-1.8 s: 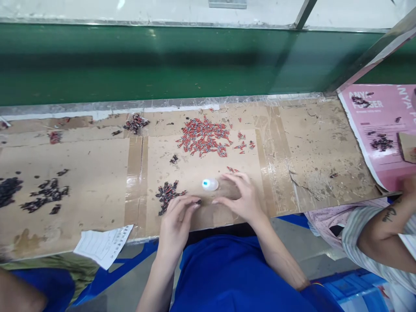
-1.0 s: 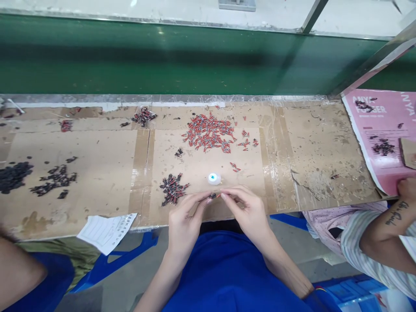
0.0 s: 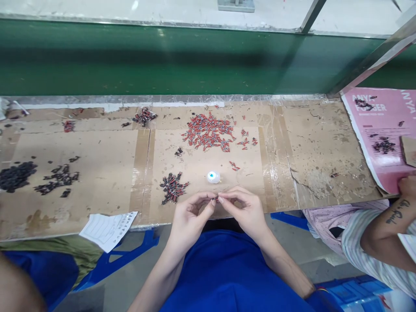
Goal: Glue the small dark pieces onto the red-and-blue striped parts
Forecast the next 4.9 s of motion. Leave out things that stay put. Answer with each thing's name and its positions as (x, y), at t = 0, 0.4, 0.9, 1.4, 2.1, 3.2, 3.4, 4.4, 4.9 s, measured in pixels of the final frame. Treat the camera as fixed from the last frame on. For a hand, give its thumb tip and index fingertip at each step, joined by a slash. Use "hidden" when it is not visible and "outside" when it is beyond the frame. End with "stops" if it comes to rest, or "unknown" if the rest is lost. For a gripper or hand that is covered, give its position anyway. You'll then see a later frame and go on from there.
glue bottle with blue tip: (214, 178) (214, 178) (224, 177) (252, 174) (244, 179) (243, 179) (244, 178) (221, 180) (217, 178)
small dark piece: (215, 198) (180, 179) hidden hidden hidden hidden hidden hidden hidden
small dark piece: hidden hidden (180, 152) (203, 172) (219, 182) (219, 180) (219, 180) (202, 184) (206, 190)
red-and-blue striped part: (216, 198) (182, 180) hidden hidden hidden hidden hidden hidden hidden
left hand: (220, 201)/(218, 199) (182, 184)/(185, 181) (183, 154)/(174, 157) (203, 173)/(208, 173) (215, 183)/(217, 181) (214, 181)/(217, 181) (214, 181)/(217, 182) (198, 187)/(204, 185) (202, 192)/(206, 191)
right hand: (219, 199)/(214, 199) (210, 187)/(220, 167) (214, 182)/(216, 168) (249, 177)/(247, 171) (239, 176)/(238, 179) (237, 177)/(236, 179) (238, 177)/(237, 180) (209, 187)/(214, 174) (237, 170)/(232, 170)

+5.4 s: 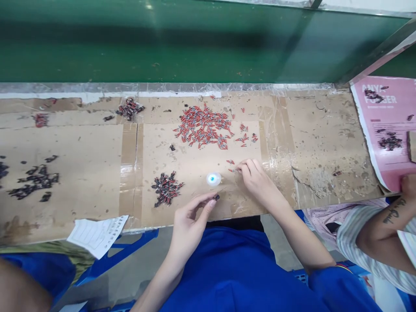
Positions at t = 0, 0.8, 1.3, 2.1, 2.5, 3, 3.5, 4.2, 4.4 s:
small dark piece: (216, 197) (227, 218) (229, 218) (225, 212) (227, 207) (225, 207) (226, 203) (215, 203) (212, 203)
red-and-blue striped part: (237, 168) (230, 215) (231, 215) (227, 212) (230, 208) (227, 206) (229, 202) (219, 202) (216, 202)
left hand: (214, 201)/(216, 196) (228, 215)/(231, 214) (229, 218)/(232, 216) (229, 214)/(229, 214) (226, 209)/(229, 208) (222, 211)/(228, 210) (227, 207)/(227, 204) (216, 204)/(218, 201) (211, 205)/(212, 203)
right hand: (240, 171)/(232, 173) (233, 205)/(231, 216) (236, 207)/(233, 220) (236, 206)/(228, 216) (231, 210)/(227, 207) (227, 209)/(223, 210) (228, 206)/(225, 208) (219, 206)/(217, 206) (217, 207)/(214, 202)

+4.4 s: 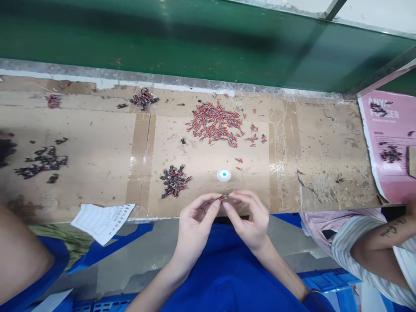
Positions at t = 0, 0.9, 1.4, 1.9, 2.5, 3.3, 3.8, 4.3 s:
glue bottle with blue tip: (224, 176) (224, 176) (224, 176) (224, 176) (224, 176) (224, 176) (222, 176) (264, 177)
small dark piece: (223, 198) (212, 205) (215, 203) (220, 203) (220, 198) (214, 198) hidden hidden
small dark piece: (183, 141) (183, 141) (183, 141) (183, 141) (183, 141) (183, 141) (185, 141) (207, 165)
red-and-blue striped part: (225, 198) (213, 205) (217, 202) (222, 203) (221, 197) (215, 197) hidden hidden
left hand: (222, 200)/(222, 199) (205, 204)/(210, 206) (207, 207)/(215, 204) (212, 208)/(219, 207) (213, 203)/(222, 197) (207, 201)/(217, 194) (183, 144)/(192, 145) (207, 166)/(209, 165)
right hand: (227, 202)/(226, 197) (217, 208)/(208, 203) (217, 206)/(212, 203) (218, 207)/(217, 209) (220, 200)/(220, 202) (213, 202)/(214, 200) (217, 180)/(219, 168) (261, 184)/(261, 173)

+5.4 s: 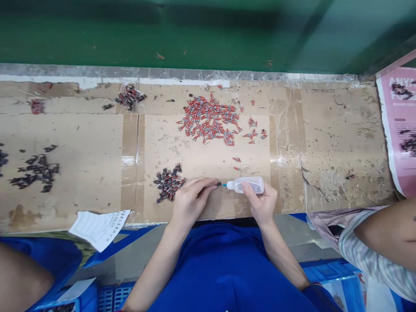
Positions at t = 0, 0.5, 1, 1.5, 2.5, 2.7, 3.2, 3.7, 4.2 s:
glue bottle with blue tip: (247, 185) (247, 184) (246, 184) (260, 182) (223, 179) stops
small dark piece: (218, 184) (219, 182) (219, 182) (218, 184) (207, 196) (216, 198) (227, 202) (229, 214) (230, 222)
red-and-blue striped part: (237, 168) (237, 168) (237, 168) (237, 168) (237, 168) (237, 168) (231, 191) (230, 206) (230, 211)
left hand: (214, 184)/(218, 183) (215, 183)/(218, 184) (215, 183)/(218, 183) (214, 185)/(217, 184) (204, 195)/(208, 192) (216, 198)/(215, 193) (225, 198)/(226, 193) (229, 207)/(230, 202) (233, 212)/(231, 208)
right hand: (241, 182)/(239, 184) (242, 181)/(238, 183) (240, 182)/(238, 185) (251, 184)/(254, 174) (237, 160)/(235, 163) (243, 160)/(241, 158) (239, 190)/(228, 196) (240, 199)/(229, 211) (242, 204)/(228, 215)

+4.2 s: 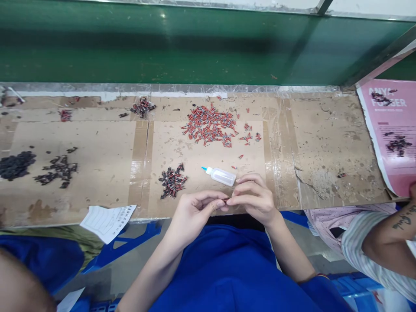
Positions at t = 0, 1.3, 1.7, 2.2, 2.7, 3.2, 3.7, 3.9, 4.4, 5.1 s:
pile of assembled dark and red parts: (173, 180) (173, 180) (173, 180) (173, 180) (178, 175) (174, 133) (167, 134) stops
bunch of small dark pieces: (58, 170) (58, 170) (58, 170) (58, 170) (58, 170) (58, 170) (58, 170) (50, 166) (67, 155) (81, 159)
small dark piece: (225, 202) (227, 193) (226, 195) (193, 192) hidden hidden hidden hidden hidden hidden
red-and-blue striped part: (227, 201) (229, 193) (228, 198) (195, 191) hidden hidden hidden hidden hidden hidden
left hand: (229, 199)/(227, 199) (229, 195)/(230, 193) (228, 197)/(226, 194) (191, 196)/(194, 193) (192, 178)/(185, 164) (178, 130)/(179, 133) (151, 131)/(143, 124) (106, 147)/(77, 147) (95, 143)/(56, 148) (100, 152)/(74, 147)
right hand: (237, 194)/(225, 204) (231, 195)/(228, 195) (228, 195)/(229, 193) (211, 195)/(207, 190) (213, 184)/(216, 168) (221, 179)/(220, 168) stops

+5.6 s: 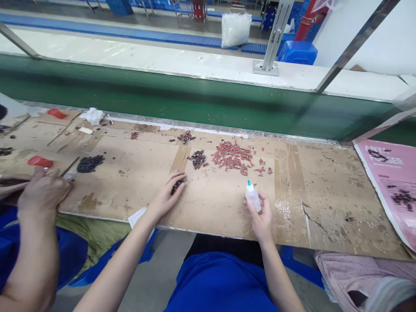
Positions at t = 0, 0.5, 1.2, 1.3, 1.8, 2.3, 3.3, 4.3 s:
glue bottle with blue tip: (253, 198) (262, 192) (287, 213) (286, 213) (282, 214) (268, 210) (267, 211) (247, 200)
bunch of small dark pieces: (177, 185) (224, 198) (222, 193) stops
small dark piece: hidden hidden hidden (228, 192) (242, 208) (243, 207) (243, 208) (231, 206)
left hand: (184, 184)/(187, 177) (229, 197)/(232, 191) (226, 187)/(226, 191) (226, 186)/(226, 190) (241, 205)/(240, 200) (239, 204)/(242, 207) (239, 203)/(241, 208) (226, 204)/(228, 206)
right hand: (248, 200)/(251, 194) (259, 196)/(260, 189) (287, 212)/(283, 205) (287, 211)/(282, 205) (279, 208)/(275, 210) (263, 205)/(261, 208) (260, 205)/(259, 209) (238, 202)/(249, 196)

